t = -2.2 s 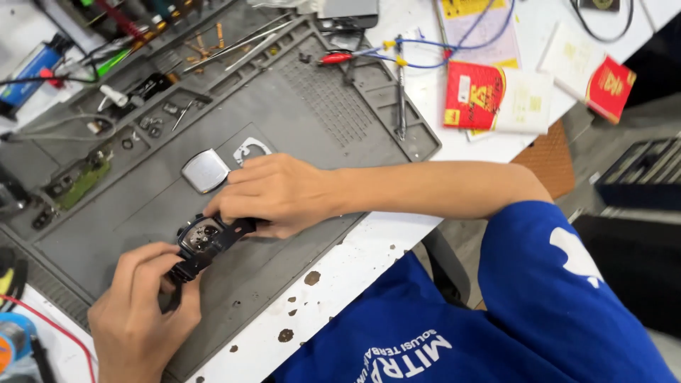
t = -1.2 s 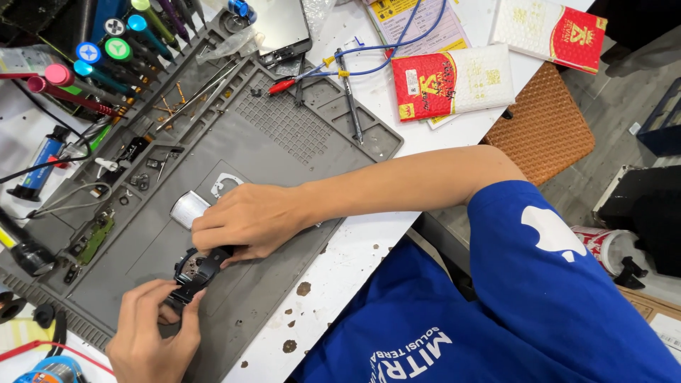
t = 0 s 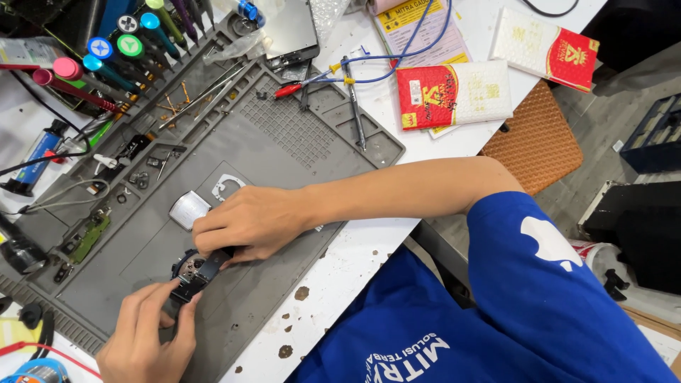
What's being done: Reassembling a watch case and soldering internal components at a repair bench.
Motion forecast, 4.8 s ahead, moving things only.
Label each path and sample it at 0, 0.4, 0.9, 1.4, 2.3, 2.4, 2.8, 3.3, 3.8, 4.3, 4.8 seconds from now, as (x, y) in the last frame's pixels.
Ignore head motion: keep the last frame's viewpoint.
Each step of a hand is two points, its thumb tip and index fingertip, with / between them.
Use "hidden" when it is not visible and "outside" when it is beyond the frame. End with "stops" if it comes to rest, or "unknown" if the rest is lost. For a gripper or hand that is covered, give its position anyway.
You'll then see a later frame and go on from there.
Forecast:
dark metal wristwatch: (193, 270) (194, 270) (192, 271) (189, 270) (174, 268) (169, 269) (164, 270) (171, 271) (167, 267) stops
left hand: (183, 286)/(175, 283) (184, 285)/(176, 282) (182, 294)/(180, 288) (192, 286)/(164, 296) (140, 297)/(163, 298) (138, 297)/(163, 290) (139, 298)/(166, 281) (141, 296)/(159, 316) (147, 290)/(150, 316) (142, 293)/(138, 308) (144, 294)/(139, 298)
right hand: (214, 265)/(214, 251) (216, 262)/(214, 249) (222, 246)/(216, 249) (220, 258)/(210, 252) (209, 243)/(215, 245) (200, 251)/(217, 246) (197, 251)/(211, 246) (209, 239)/(204, 248) (204, 246)/(210, 245) (212, 236)/(204, 242) (206, 235)/(181, 248)

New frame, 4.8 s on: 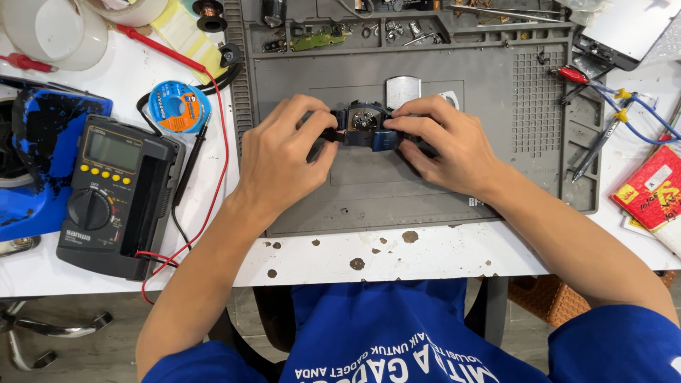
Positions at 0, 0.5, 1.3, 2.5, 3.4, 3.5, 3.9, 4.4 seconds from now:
dark metal wristwatch: (365, 123) (363, 138) (362, 139) (364, 140) (363, 141) (362, 140) (363, 140) (366, 144)
left hand: (327, 131)/(331, 131) (341, 131)/(333, 128) (336, 144)/(335, 134) (348, 158)/(348, 132) (333, 153)/(338, 137) (333, 152)/(337, 140) (339, 148)/(349, 142) (372, 164)/(377, 123)
right hand: (403, 132)/(391, 125) (398, 140)/(392, 113) (391, 140)/(381, 120) (390, 151)/(388, 116) (395, 143)/(383, 118) (395, 142)/(385, 122) (393, 138)/(382, 136) (386, 150)/(387, 149)

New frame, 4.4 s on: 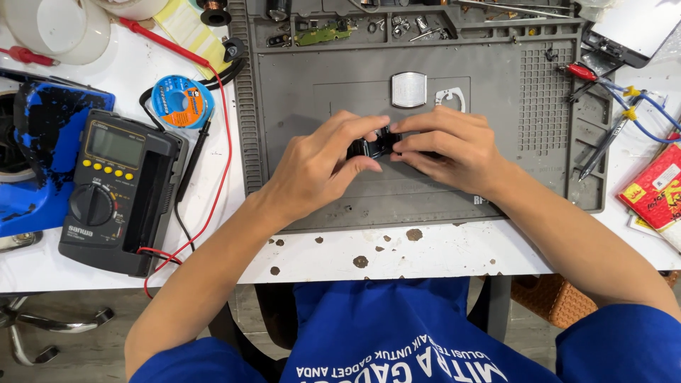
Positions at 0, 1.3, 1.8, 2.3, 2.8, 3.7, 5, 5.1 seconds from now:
dark metal wristwatch: (372, 141) (379, 144) (374, 140) (371, 145) (369, 143) (367, 154) (337, 100) (342, 106)
left hand: (378, 162)/(384, 121) (376, 167)/(361, 147) (362, 155)/(364, 141) (368, 169)/(356, 158) (369, 160)/(362, 140) (352, 169)/(347, 167) (339, 123)/(335, 118) (346, 130)/(346, 122)
right hand: (392, 148)/(394, 147) (399, 165)/(395, 147) (410, 153)/(425, 160) (408, 168)/(408, 169) (388, 157)/(386, 140) (391, 159)/(380, 167) (615, 54)/(613, 75) (498, 87)/(529, 84)

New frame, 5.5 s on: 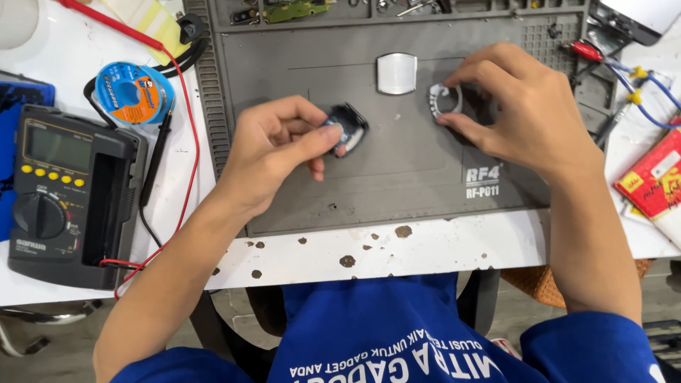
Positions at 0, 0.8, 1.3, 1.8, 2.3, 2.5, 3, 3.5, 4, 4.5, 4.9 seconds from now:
dark metal wristwatch: (345, 128) (352, 116) (347, 120) (346, 121) (348, 126) (348, 132) (344, 144) (347, 143) (352, 142) (371, 144) (361, 145)
white plastic spacer ring: (445, 101) (379, 149) (375, 160) (376, 178) (434, 124) (435, 113) (436, 122) stops
left hand: (339, 137)/(331, 141) (344, 139)/(341, 138) (329, 120)/(323, 126) (329, 122)/(324, 126) (339, 139)/(335, 136) (342, 146)/(338, 140) (348, 143)/(334, 143) (354, 148)/(305, 154) (340, 138)/(338, 152) (352, 160)/(349, 148) (344, 140)/(338, 139)
right hand: (439, 115)/(449, 86) (376, 169)/(385, 146) (374, 171)/(375, 152) (371, 192)/(376, 167) (427, 134)/(427, 107) (432, 122)/(427, 102) (420, 142)/(433, 108) (415, 139)/(422, 109) (400, 158)/(401, 125) (389, 167)/(392, 139) (383, 170)/(387, 137)

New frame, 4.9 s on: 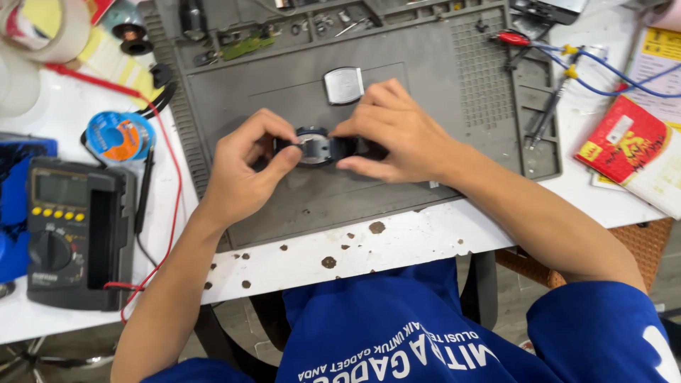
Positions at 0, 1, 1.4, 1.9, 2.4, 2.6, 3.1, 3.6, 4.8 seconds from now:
red alligator clip lead: (513, 39) (513, 39) (513, 39) (513, 39) (513, 38) (520, 35) (521, 35) (520, 23) hidden
left hand: (298, 144)/(293, 145) (304, 148)/(301, 152) (310, 154)/(302, 153) (306, 152)/(300, 152) (305, 153)/(298, 153) (306, 154)/(298, 153) (305, 155)/(297, 152) (306, 159)/(295, 152) (309, 164)/(292, 152)
right hand: (336, 167)/(338, 136) (348, 173)/(340, 143) (347, 170)/(339, 145) (459, 50)/(470, 40) (516, 45)/(528, 37) (521, 43)/(533, 37) (528, 40)/(525, 31) (540, 25)/(525, 23) unknown

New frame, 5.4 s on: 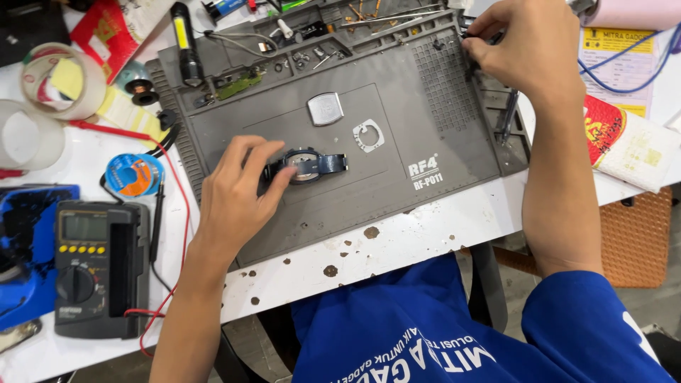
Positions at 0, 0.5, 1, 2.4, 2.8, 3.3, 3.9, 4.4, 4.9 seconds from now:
dark metal wristwatch: (304, 165) (294, 172) (294, 172) (294, 172) (294, 172) (294, 172) (294, 172) (322, 172) (331, 171)
black alligator clip lead: (467, 35) (464, 45) (460, 51) (452, 36) (452, 60) (440, 67) (436, 88) (470, 88) (470, 88)
small silver button battery: hidden hidden (439, 51) (432, 46) (421, 58) (409, 71) (397, 85) stops
left hand: (288, 163)/(279, 148) (387, 121)/(381, 123) (444, 58)/(436, 49) (427, 51)/(426, 61) (402, 64)/(403, 63) (392, 100)/(391, 88) (263, 106)/(287, 119) (262, 111)/(296, 129) (269, 116)/(297, 128)
right hand: (470, 43)/(473, 34) (463, 46)/(455, 39) (460, 51)/(453, 42) (475, 31)/(456, 30) (457, 70)/(442, 60) (439, 80)/(423, 58) (428, 96)/(421, 96) (350, 205)/(366, 194) (389, 175)/(381, 178)

